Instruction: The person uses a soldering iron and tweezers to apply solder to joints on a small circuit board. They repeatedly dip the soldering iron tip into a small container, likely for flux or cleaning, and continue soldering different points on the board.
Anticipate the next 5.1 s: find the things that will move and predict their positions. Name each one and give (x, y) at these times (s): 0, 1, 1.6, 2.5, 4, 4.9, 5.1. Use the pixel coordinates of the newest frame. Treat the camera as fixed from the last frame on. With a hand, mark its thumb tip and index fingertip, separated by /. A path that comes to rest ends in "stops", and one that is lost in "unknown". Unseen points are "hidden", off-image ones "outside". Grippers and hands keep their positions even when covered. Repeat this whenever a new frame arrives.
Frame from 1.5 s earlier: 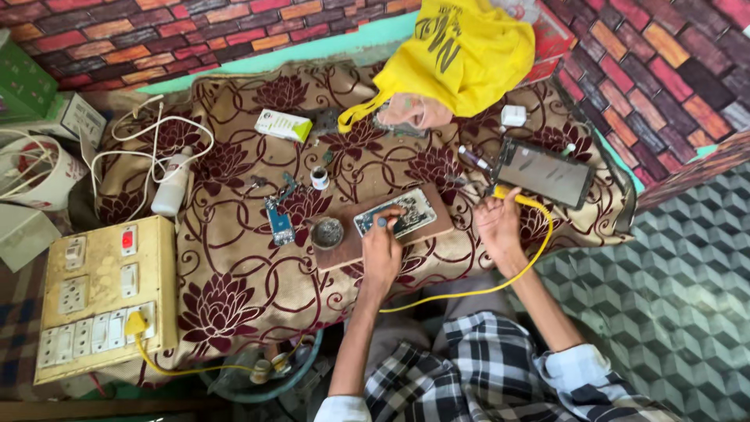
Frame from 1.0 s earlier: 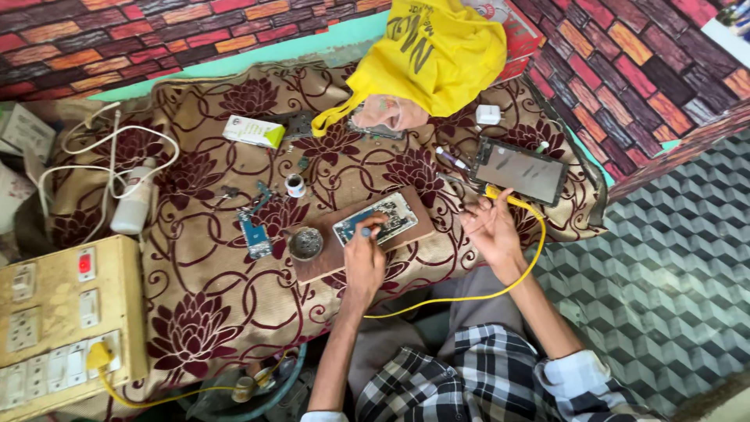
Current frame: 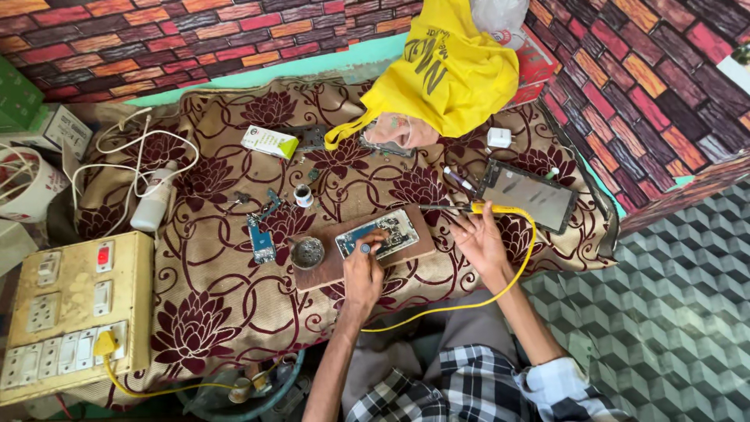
yellow soldering iron: (478, 209) (482, 216) (475, 211) (457, 220) (422, 185) (423, 193) (431, 187)
left hand: (370, 251)/(379, 239) (365, 251)/(374, 240) (363, 249)/(370, 239) (357, 251)/(364, 238) (362, 258)/(371, 239) (361, 263)/(371, 244) (358, 254)/(367, 239)
right hand: (492, 205)/(480, 216) (500, 213)/(478, 218) (483, 213)/(473, 219) (452, 212)/(449, 222) (409, 188)/(410, 197) (414, 192)/(415, 206) (418, 188)/(420, 203)

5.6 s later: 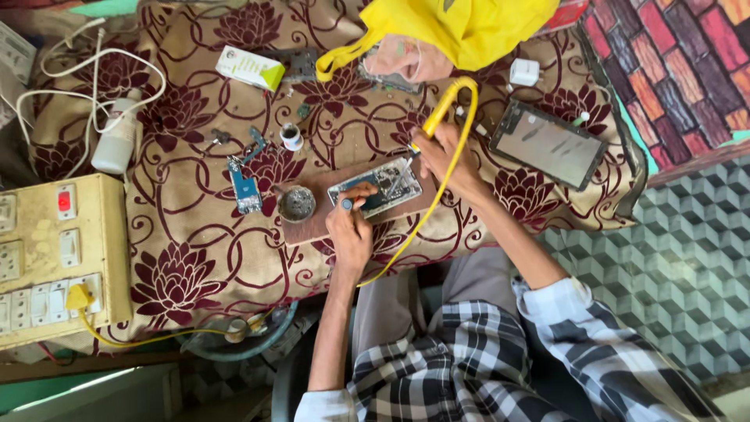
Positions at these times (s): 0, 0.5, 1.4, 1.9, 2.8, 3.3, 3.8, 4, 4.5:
yellow soldering iron: (430, 127) (466, 142) (472, 175) (464, 184) (467, 175) (462, 166) (465, 172) (462, 172) (459, 172)
small screwdriver with blue cap: (349, 203) (325, 182) (348, 195) (360, 192) (348, 197) (343, 190) (347, 193) (348, 191) (355, 196)
opened white phone with exposed circuit board: (375, 190) (370, 190) (372, 186) (368, 178) stops
left hand: (352, 210)/(363, 193) (333, 183)/(347, 186) (358, 193)/(362, 189) (363, 194)/(369, 186) (355, 194)/(360, 184) (352, 189)/(359, 181) (354, 194)/(360, 184) (356, 191)/(360, 180) (357, 199)/(365, 186)
right hand: (413, 130)/(418, 146) (466, 137)/(462, 145) (490, 172)/(475, 170) (479, 174)/(470, 177) (481, 167)/(471, 169) (459, 168)/(459, 162) (465, 166)/(457, 170) (463, 165)/(456, 169) (459, 163)/(454, 170)

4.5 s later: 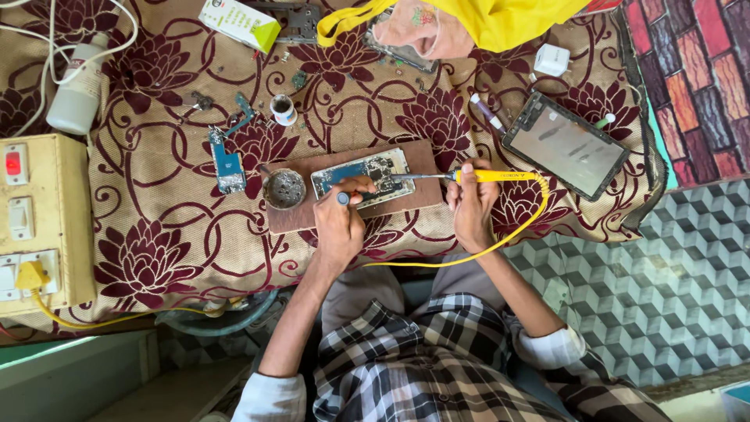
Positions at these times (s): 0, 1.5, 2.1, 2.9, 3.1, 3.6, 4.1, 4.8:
small screwdriver with blue cap: (346, 197) (330, 186) (329, 185) (337, 192) stops
left hand: (348, 199)/(358, 188) (342, 184)/(351, 180) (341, 187)/(350, 181) (349, 190)/(353, 189) stops
right hand: (469, 166)/(461, 173) (483, 162)/(473, 171) (479, 166)/(476, 172) (482, 170)/(477, 181) stops

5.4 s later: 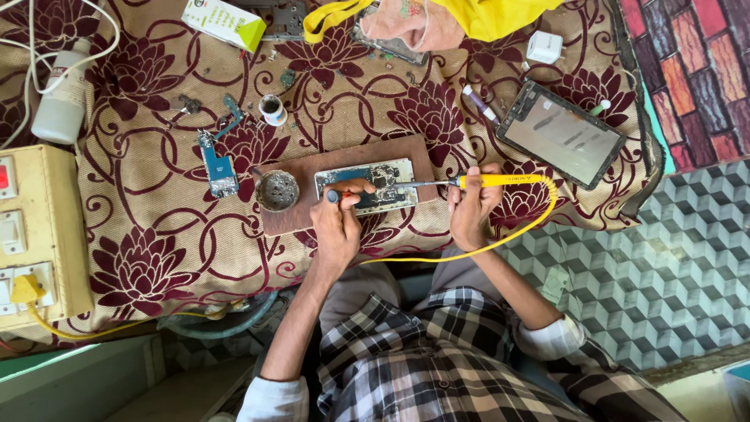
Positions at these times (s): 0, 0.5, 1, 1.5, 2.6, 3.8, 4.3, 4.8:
yellow soldering iron: (469, 181) (467, 182) (462, 175) (461, 171) (462, 172) (457, 166) (467, 168) (463, 188)
small screwdriver with blue cap: (336, 196) (339, 199) (338, 201) (345, 202) (345, 204) (350, 207) (337, 201) (340, 197)
right hand: (474, 170)/(472, 181) (470, 169)/(470, 181) (466, 163)/(468, 176) (462, 161)/(463, 174) (463, 158)/(463, 170) (455, 157)/(455, 172) (470, 158)/(464, 168) (464, 181)/(459, 182)

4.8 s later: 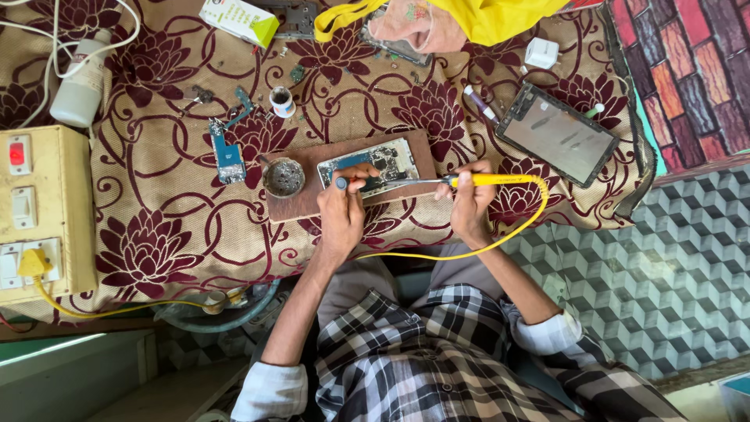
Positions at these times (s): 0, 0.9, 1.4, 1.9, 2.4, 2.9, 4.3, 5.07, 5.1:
yellow soldering iron: (464, 179) (453, 178) (457, 177) (453, 178) (453, 175) (453, 172) (462, 166) (454, 152) (455, 153)
right hand: (464, 173)/(459, 174) (451, 172)/(448, 172) (455, 171)/(451, 171) (451, 173)/(448, 173) (449, 169)/(446, 169) (451, 166)/(446, 166) (458, 157)/(454, 168) (451, 143)/(452, 160) (450, 142)/(452, 160)

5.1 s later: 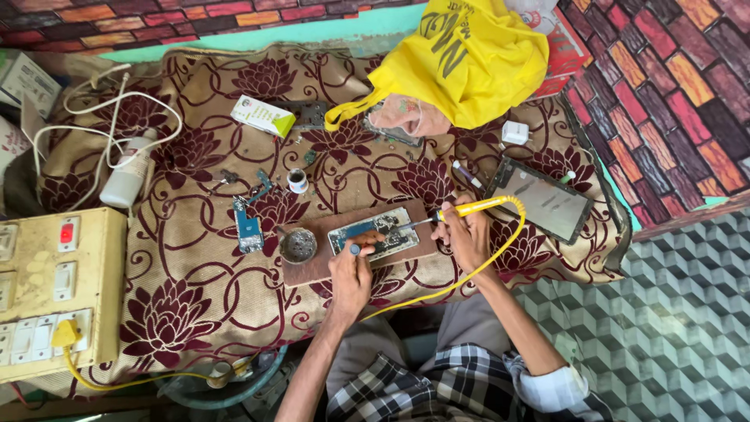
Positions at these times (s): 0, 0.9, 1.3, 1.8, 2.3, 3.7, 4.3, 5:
yellow soldering iron: (452, 212) (439, 205) (432, 197) (442, 211) (449, 216) (432, 199) (468, 219) (458, 231)
small screwdriver with blue cap: (357, 249) (358, 251) (356, 250) (341, 246) (347, 248) (356, 251) (345, 242) (349, 246)
right hand: (447, 204)/(450, 218) (430, 197)/(441, 213) (423, 194)/(428, 205) (437, 201)/(445, 214) (447, 205)/(450, 217) (428, 194)/(427, 207) (476, 214)/(469, 223) (460, 221)/(458, 226)

